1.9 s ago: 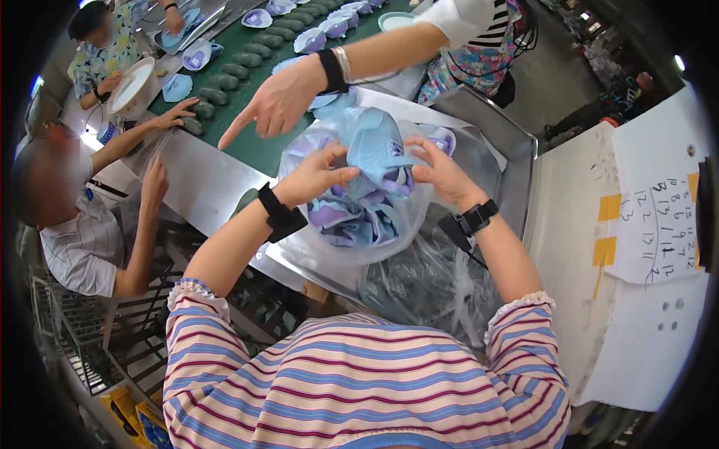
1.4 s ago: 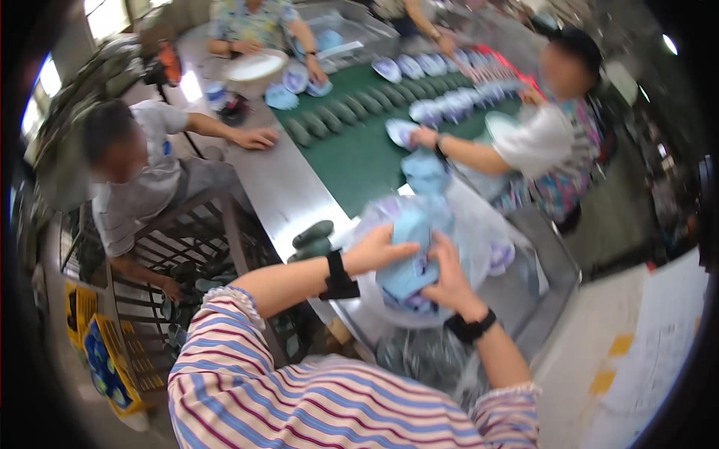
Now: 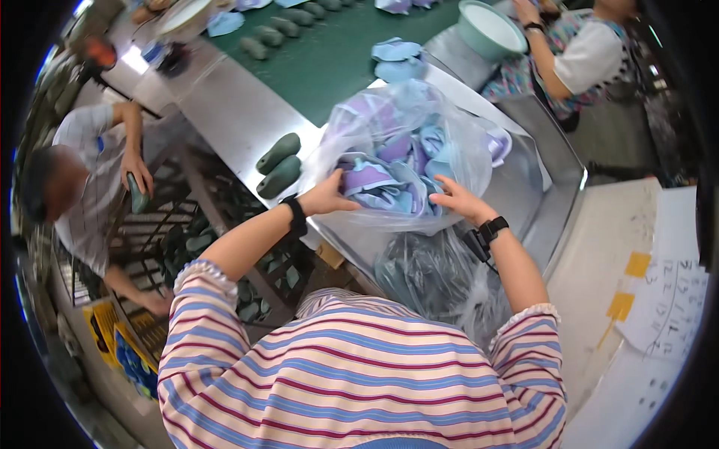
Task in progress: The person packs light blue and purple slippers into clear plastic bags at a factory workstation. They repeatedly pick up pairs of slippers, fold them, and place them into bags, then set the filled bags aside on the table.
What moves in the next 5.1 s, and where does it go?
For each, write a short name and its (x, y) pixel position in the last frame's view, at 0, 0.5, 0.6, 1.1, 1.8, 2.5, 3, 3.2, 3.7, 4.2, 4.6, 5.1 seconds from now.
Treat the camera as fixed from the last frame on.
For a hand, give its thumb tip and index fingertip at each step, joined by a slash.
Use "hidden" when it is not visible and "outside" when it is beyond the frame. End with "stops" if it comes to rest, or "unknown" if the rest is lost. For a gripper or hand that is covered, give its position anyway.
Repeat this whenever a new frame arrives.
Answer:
blue and purple slipper upper: (371, 185) (383, 196) (383, 196) (383, 196) (383, 196) (369, 211) (390, 200) (408, 197) (408, 153) (397, 140) (371, 87) (399, 151)
small stack of blue slipper uppers: (418, 193) (419, 192) (437, 179) (403, 134) (495, 145) (533, 204) stops
blue and purple slipper upper: hidden hidden hidden hidden hidden hidden hidden hidden hidden (426, 208) (390, 174) (397, 190)
left hand: (358, 209)/(345, 172) (372, 213)/(381, 170) (365, 217)/(376, 171) (395, 140)/(405, 129) (490, 146)/(497, 133) (361, 237)/(374, 199) (350, 188)/(367, 155) (383, 193)/(414, 165) (384, 162)/(396, 136) (348, 115)/(375, 110) (333, 114)/(369, 91) (380, 157)/(381, 129)
right hand: (433, 199)/(435, 179) (439, 193)/(439, 170) (464, 186)/(468, 162) (453, 198)/(476, 153) (516, 173)/(498, 159) (373, 194)/(388, 200) (418, 203)/(423, 175) (444, 195)/(454, 160) (446, 178)/(426, 147) (417, 217)/(454, 165) (418, 207)/(432, 208) (412, 158)/(430, 134)

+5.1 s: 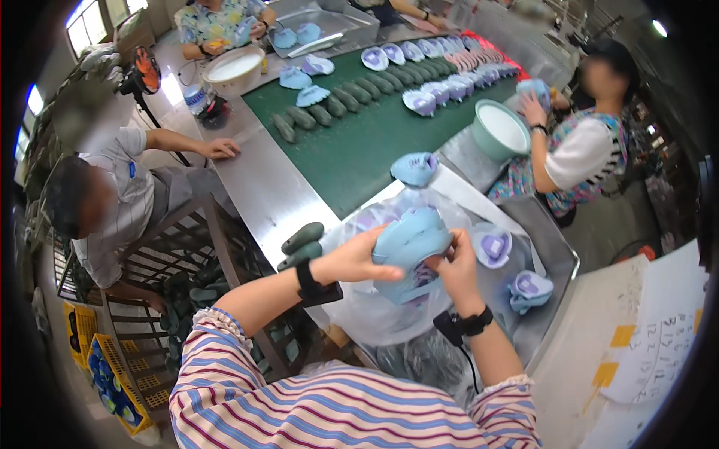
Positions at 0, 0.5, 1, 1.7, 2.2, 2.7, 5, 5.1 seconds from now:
blue and purple slipper upper: (411, 249) (262, 45) hidden hidden hidden hidden hidden hidden
blue and purple slipper upper: (407, 283) (332, 154) (359, 153) (294, 101) stops
large stack of blue slipper uppers: hidden hidden hidden (398, 234) (392, 237) (383, 256) (402, 254) (396, 254)
left hand: (397, 257)/(399, 231) (262, 58)/(258, 60) (361, 170)/(365, 156) (364, 189)/(372, 181) (373, 244)/(377, 204) (365, 273)/(369, 266) (384, 285)/(390, 249) (369, 269)/(377, 239)
right hand: (422, 257)/(438, 237) (440, 272)/(442, 254) (470, 329)/(468, 310) (474, 303)/(468, 290) (419, 265)/(428, 248) (389, 266)/(398, 230) (423, 328)/(434, 332) (427, 339)/(446, 338)

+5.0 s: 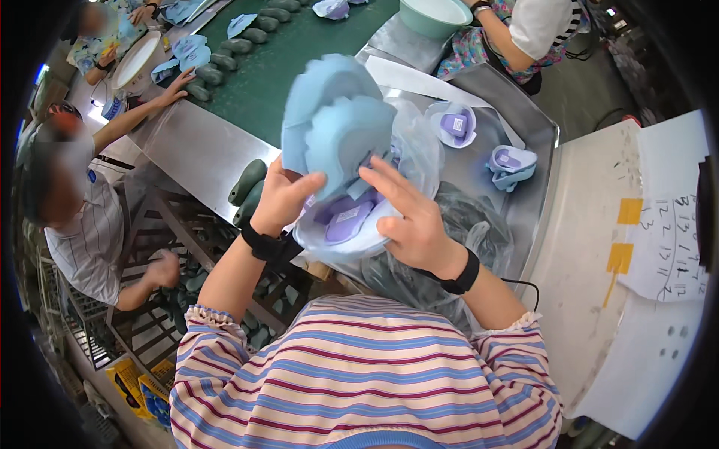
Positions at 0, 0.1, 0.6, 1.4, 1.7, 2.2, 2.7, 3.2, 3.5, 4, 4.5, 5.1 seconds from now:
clear plastic bag: (376, 191) (376, 191) (376, 191) (376, 191) (376, 191) (376, 191) (376, 191) (376, 191) (376, 191) (376, 191) (365, 207) (357, 207)
large stack of blue slipper uppers: (339, 146) (330, 146) (349, 137) (489, 133) (470, 124) stops
blue and purple slipper upper: (330, 197) (330, 197) (330, 197) (330, 197) (322, 198) (308, 158) (320, 162) (484, 162) (484, 162) (484, 162) hidden hidden
blue and purple slipper upper: hidden hidden hidden (379, 197) (370, 190) (370, 184) (371, 161) (474, 147) stops
blue and purple slipper upper: (356, 125) (356, 125) (356, 125) (356, 125) (356, 125) (356, 125) (356, 125) (356, 125) (366, 134) (351, 153) (320, 185) (305, 152)
blue and purple slipper upper: (387, 141) (387, 141) (387, 141) (387, 141) (387, 141) (387, 141) (387, 141) (387, 141) (387, 141) (402, 156) (393, 177) (382, 188)
left hand: (323, 183)/(322, 144) (298, 170)/(303, 137) (297, 149)/(306, 128) (376, 186)/(388, 173) (331, 230)/(335, 204) (270, 160)/(285, 157) (300, 145)/(313, 147) (367, 172)/(365, 143) (364, 157)/(361, 127) (327, 162)/(340, 156) (313, 167)/(307, 165) (292, 130)/(292, 132)
right hand: (387, 222)/(397, 222) (396, 234)/(415, 226) (398, 224)/(409, 217) (507, 164)/(508, 161) (376, 209)/(370, 184) (372, 211)/(377, 186) (410, 161)/(398, 153) (532, 151)/(536, 141) (384, 179)/(380, 156) (411, 151)/(400, 140) (394, 173)/(400, 152) (379, 190)/(375, 159)

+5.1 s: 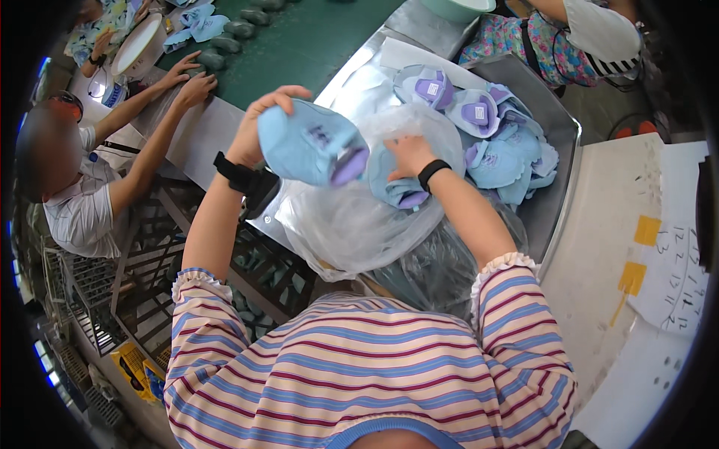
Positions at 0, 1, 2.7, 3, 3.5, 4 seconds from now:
blue and purple slipper upper: (312, 144) (339, 201) (339, 201) (321, 198) hidden hidden
blue and purple slipper upper: (395, 177) (499, 135) (484, 115) stops
blue and purple slipper upper: hidden (397, 161) (418, 168) (372, 155) (141, 5) hidden
left hand: (298, 117)/(298, 119) (375, 169)/(368, 163) (395, 170)/(382, 163) (351, 143)/(355, 146) (165, 20)/(159, 19) (298, 192)/(302, 181)
right hand: (392, 179)/(389, 146) (523, 118)/(522, 93) (429, 145)/(424, 136) (421, 115)/(415, 103) (448, 191)/(446, 175) (462, 181)/(454, 178)

